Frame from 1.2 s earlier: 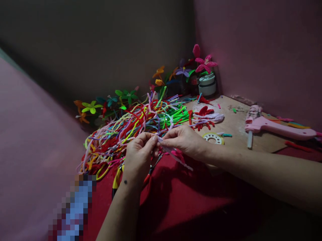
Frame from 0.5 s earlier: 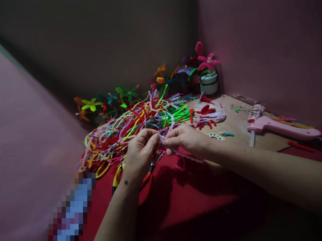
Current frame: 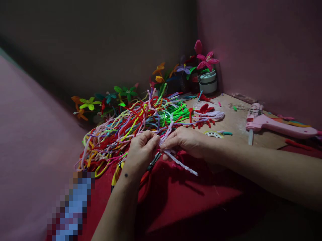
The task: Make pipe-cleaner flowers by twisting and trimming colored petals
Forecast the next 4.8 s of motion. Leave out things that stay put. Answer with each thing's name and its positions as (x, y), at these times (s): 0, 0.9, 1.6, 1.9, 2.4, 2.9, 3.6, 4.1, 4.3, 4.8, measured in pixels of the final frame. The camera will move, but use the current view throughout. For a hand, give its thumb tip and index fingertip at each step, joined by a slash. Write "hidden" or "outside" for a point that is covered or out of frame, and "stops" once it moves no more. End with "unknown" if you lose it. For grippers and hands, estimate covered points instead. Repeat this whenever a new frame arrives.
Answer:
lavender pipe-cleaner petal: (164, 147) (174, 132) (169, 131) (167, 132) (165, 132) (166, 134) (166, 133) (167, 132) stops
left hand: (161, 137)/(158, 144) (174, 149)/(181, 147) (165, 139)/(167, 139) (165, 140)/(167, 142) (163, 140)/(165, 143) (163, 142)/(165, 136) (167, 142)/(167, 134) (164, 142)/(166, 133) (166, 140)/(167, 131) (170, 140)/(168, 131)
right hand: (163, 149)/(165, 154) (170, 124)/(176, 125) (168, 129)/(171, 134) (167, 131)/(168, 138) (168, 133)/(169, 139) (167, 138)/(167, 140) (169, 138)/(168, 137) (165, 140)/(167, 142) (166, 138)/(167, 141) (166, 133)/(169, 135)

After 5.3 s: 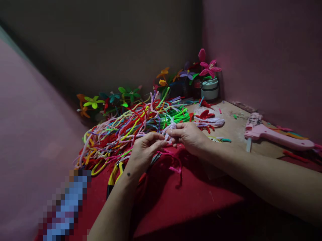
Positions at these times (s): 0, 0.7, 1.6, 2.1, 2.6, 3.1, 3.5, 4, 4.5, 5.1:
lavender pipe-cleaner petal: (170, 134) (163, 135) (165, 135) (166, 134) (169, 136) (168, 140) (167, 143) (167, 143) (164, 138) (161, 135)
left hand: (167, 141)/(167, 140) (164, 143)/(159, 129) (168, 144)/(168, 141) (166, 144)/(165, 138) (170, 143)/(170, 142) (168, 142)/(166, 149) (168, 147)/(166, 151) (167, 144)/(167, 149) (165, 142)/(165, 146) (162, 139)/(160, 144)
right hand: (167, 132)/(167, 133) (164, 140)/(164, 143) (166, 142)/(165, 143) (166, 138)/(167, 141) (168, 134)/(168, 137) (167, 129)/(168, 134) (167, 129)/(171, 134) (165, 131)/(168, 136) (164, 134)/(165, 137) (164, 138)/(165, 139)

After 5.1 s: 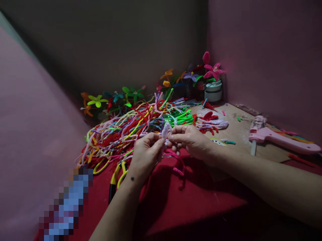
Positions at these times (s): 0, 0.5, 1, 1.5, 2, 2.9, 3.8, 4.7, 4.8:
lavender pipe-cleaner petal: (166, 135) (172, 135) (174, 133) (168, 136) (167, 136) (167, 136) (170, 137) (173, 142) (173, 141)
left hand: (167, 139)/(164, 144) (174, 146)/(171, 149) (171, 141)/(169, 151) (168, 140)/(169, 143) (167, 140)/(164, 143) (168, 144)/(166, 149) (171, 143)/(170, 147) (172, 143)/(169, 149) (173, 142)/(173, 147)
right hand: (169, 138)/(169, 139) (169, 133)/(171, 140) (172, 128)/(175, 132) (169, 135)/(168, 136) (169, 132)/(172, 134) (169, 140)/(172, 146) (170, 137)/(173, 142) (170, 131)/(172, 133) (169, 132)/(172, 135)

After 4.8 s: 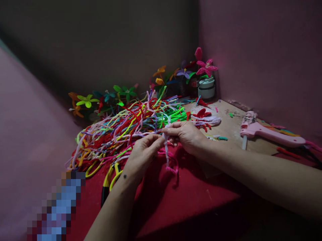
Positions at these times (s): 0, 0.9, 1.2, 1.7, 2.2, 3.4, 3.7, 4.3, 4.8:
lavender pipe-cleaner petal: (166, 141) (164, 143) (161, 139) (161, 138) (166, 133) (160, 138) stops
left hand: (166, 141)/(166, 146) (169, 145)/(162, 154) (166, 142)/(161, 150) (154, 134)/(159, 135) (175, 153)/(179, 153) (158, 132)/(159, 135) (164, 134)/(161, 142) (158, 128)/(159, 134) (161, 132)/(160, 138)
right hand: (162, 131)/(164, 134) (161, 132)/(166, 136) (160, 134)/(161, 139) (159, 130)/(160, 138) (165, 125)/(165, 130) (163, 142)/(166, 146) (165, 145)/(167, 148) (162, 142)/(166, 146) (161, 139)/(164, 142)

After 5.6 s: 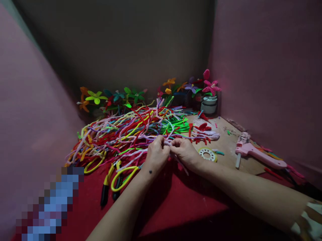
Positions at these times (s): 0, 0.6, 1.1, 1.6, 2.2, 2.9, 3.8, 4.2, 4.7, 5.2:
lavender pipe-cleaner petal: (168, 144) (167, 145) (166, 151) (167, 155) (167, 150) (172, 139) stops
left hand: (167, 147)/(166, 147) (169, 143)/(167, 143) (165, 147)/(165, 148) (168, 151)/(168, 154) (168, 143)/(166, 145) (166, 138)/(165, 142) (170, 142)/(168, 148) (173, 144)/(171, 149) (174, 145)/(176, 149) (173, 145)/(174, 151)
right hand: (166, 148)/(171, 149) (166, 150)/(169, 154) (168, 156)/(169, 160) (166, 158)/(168, 161) (166, 153)/(168, 155) (170, 139)/(171, 140) (171, 137)/(172, 143) stops

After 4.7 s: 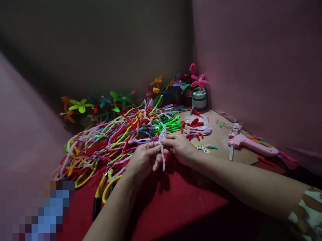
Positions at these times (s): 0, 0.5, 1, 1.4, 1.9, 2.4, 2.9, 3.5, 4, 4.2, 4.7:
lavender pipe-cleaner petal: (163, 141) (162, 140) (163, 140) (162, 140) (162, 140) (158, 148) (160, 149) (157, 154) (157, 153) (157, 153) (159, 151)
left hand: (164, 147)/(167, 150) (163, 147)/(165, 152) (162, 144)/(163, 152) (162, 145)/(162, 150) (160, 143)/(159, 145) (156, 142)/(156, 147) (160, 144)/(158, 149) (160, 151)/(156, 155) (158, 146)/(153, 154) (159, 144)/(155, 152) (159, 143)/(157, 148)
right hand: (160, 141)/(161, 143) (160, 141)/(161, 145) (160, 141)/(161, 145) (160, 141)/(160, 144) (159, 142)/(163, 147) (155, 152)/(160, 157) (158, 152)/(164, 158) (157, 160)/(160, 165) (157, 157)/(163, 162) (157, 157)/(161, 161) (157, 152)/(162, 157)

